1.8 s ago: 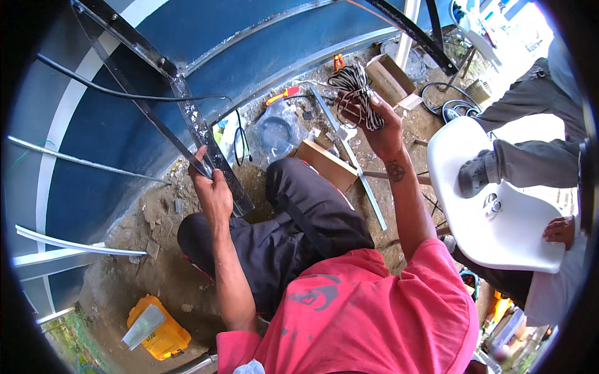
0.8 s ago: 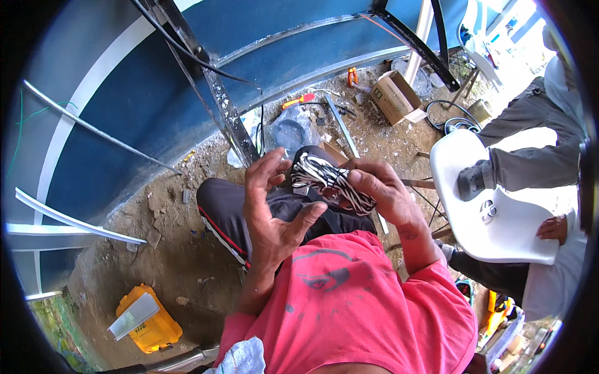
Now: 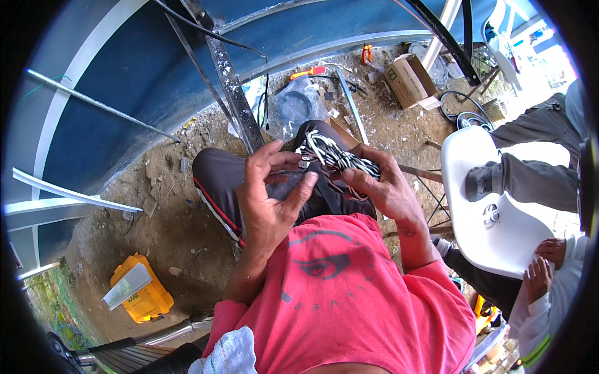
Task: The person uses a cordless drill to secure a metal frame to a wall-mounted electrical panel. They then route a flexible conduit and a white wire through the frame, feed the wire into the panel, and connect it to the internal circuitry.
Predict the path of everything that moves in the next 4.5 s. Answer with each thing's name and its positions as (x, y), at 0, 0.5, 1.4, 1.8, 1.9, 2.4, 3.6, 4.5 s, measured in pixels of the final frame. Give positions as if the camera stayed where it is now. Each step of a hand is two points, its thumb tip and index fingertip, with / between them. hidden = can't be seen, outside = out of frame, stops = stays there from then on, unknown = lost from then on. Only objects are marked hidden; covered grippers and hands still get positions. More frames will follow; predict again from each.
black-and-white twisted wire with white sensor clip: (337, 159) (332, 159) (380, 126) (382, 123) (381, 122) (365, 130) (373, 126) (389, 121)
left hand: (306, 172)/(278, 142) (313, 168)/(292, 139) (266, 223)/(247, 192) (301, 251)/(301, 237) (300, 249)/(303, 231) (336, 224)/(316, 171) (339, 245)/(339, 235) (330, 259)/(336, 248)
right hand: (341, 174)/(342, 167) (337, 170)/(337, 166) (399, 131)/(367, 122) (397, 130)/(368, 118) (398, 130)/(369, 118) (389, 133)/(347, 129) (388, 132)/(367, 125) (406, 121)/(388, 111)

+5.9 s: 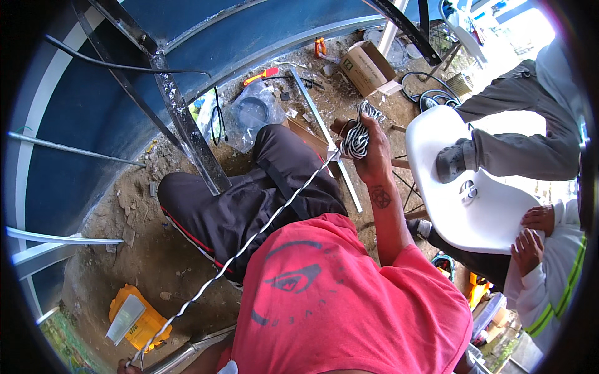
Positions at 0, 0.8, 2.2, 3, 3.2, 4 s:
black-and-white twisted wire with white sensor clip: (358, 136) (357, 140) (330, 162) (359, 135) (387, 124) (431, 112)
left hand: (116, 349)/(115, 343) (99, 326)/(99, 320) (264, 215)/(261, 211) (141, 273)/(141, 269) (109, 296)/(109, 290) (112, 266)/(104, 264)
right hand: (366, 114)/(345, 119) (366, 111)/(353, 125) (329, 163)/(316, 149) (361, 118)/(351, 118) (396, 102)/(386, 101) (423, 82)/(411, 88)

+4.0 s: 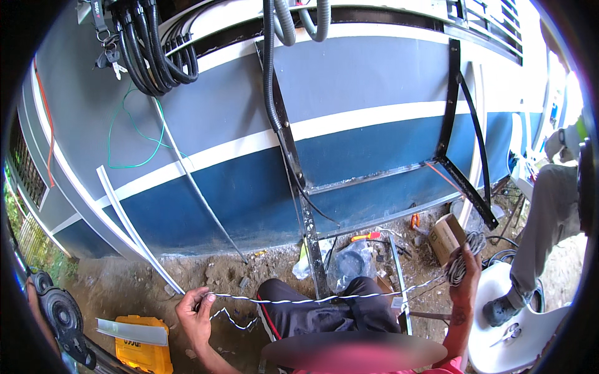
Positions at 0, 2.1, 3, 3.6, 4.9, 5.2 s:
black-and-white twisted wire with white sensor clip: (461, 262) (343, 317) (356, 312) (348, 324) (347, 287) (347, 287)
left hand: (213, 296)/(206, 291) (212, 266)/(212, 264) (243, 273)/(239, 262) (293, 283)/(293, 266) (269, 287)/(267, 278) (261, 289)/(256, 281)
right hand: (468, 245)/(461, 251) (573, 232)/(580, 216) (476, 275)/(480, 269) (466, 271)/(476, 255) (413, 285)/(414, 287) (424, 284)/(425, 281)

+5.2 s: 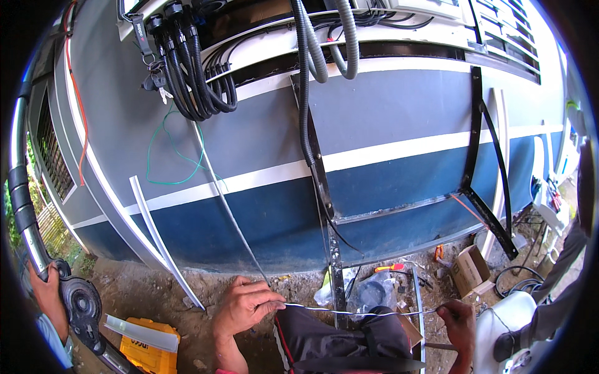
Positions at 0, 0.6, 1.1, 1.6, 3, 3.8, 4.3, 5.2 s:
black-and-white twisted wire with white sensor clip: (365, 313) (364, 316) (385, 295) (383, 281) (364, 265) stops
black corrugated flexible conduit: (303, 93) (303, 93) (308, 80) (318, 145) (322, 181) (323, 182) (328, 183) (321, 187)
left hand: (283, 309)/(279, 301) (357, 316)/(368, 306) (320, 118)/(320, 118) (327, 219)/(340, 222) (363, 262)/(345, 220) (361, 254)/(351, 224) (357, 253)/(353, 231) (354, 259)/(353, 236)
right hand: (440, 314)/(441, 312) (356, 322)/(352, 305) (386, 301)/(373, 302) (387, 290)/(380, 281) (367, 272)/(369, 277) (372, 268)/(374, 264) (369, 272)/(367, 268) (366, 268)/(368, 263)

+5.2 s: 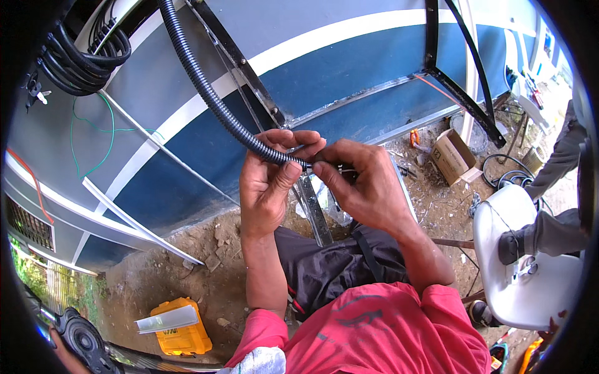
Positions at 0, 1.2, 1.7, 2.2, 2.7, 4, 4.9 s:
black corrugated flexible conduit: (202, 84) (195, 77) (182, 79) (224, 74) (222, 76) (178, 28) (177, 29)
left hand: (297, 163)/(288, 133) (300, 152)/(289, 125) (289, 151)/(277, 123) (297, 149)/(290, 130) (299, 148)/(294, 129) (288, 150)/(285, 135) (276, 155)/(279, 140)
right hand: (320, 170)/(321, 162) (325, 157)/(330, 156) (319, 159)/(323, 163) (322, 167)/(328, 169) (322, 166)/(329, 164) (316, 165)/(313, 155) (308, 166)/(304, 163)

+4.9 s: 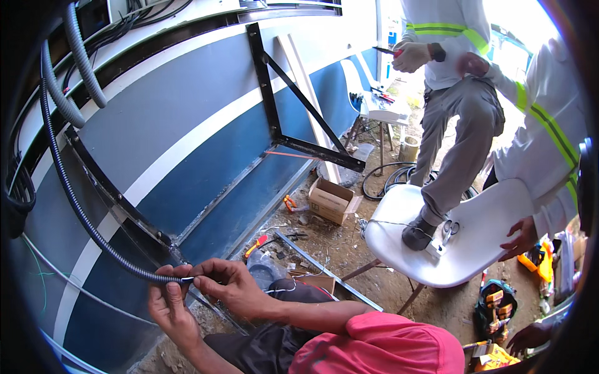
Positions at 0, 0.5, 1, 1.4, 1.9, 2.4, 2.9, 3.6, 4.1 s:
black-and-white twisted wire with white sensor clip: (189, 279) (191, 280) (187, 281) (186, 281) (191, 275) (195, 278) (212, 279) (137, 169) (131, 157)
black corrugated flexible conduit: (67, 187) (60, 191) (62, 187) (63, 193) (102, 230) (95, 207) (90, 194) (77, 185) (69, 195)
left hand: (169, 281)/(167, 267) (175, 279)/(165, 269) (173, 278)/(164, 270) (173, 281)/(164, 269) (181, 278)/(174, 265) (189, 278)/(185, 266) (190, 279)/(180, 268) (44, 91)/(58, 85) (51, 88)/(47, 87)
right hand: (195, 280)/(192, 279) (194, 286)/(189, 272) (199, 282)/(196, 273) (192, 284)/(198, 279) (194, 277)/(196, 277) (195, 277)/(198, 275) (222, 282)/(223, 283) (143, 171)/(140, 170) (56, 53)/(70, 49)

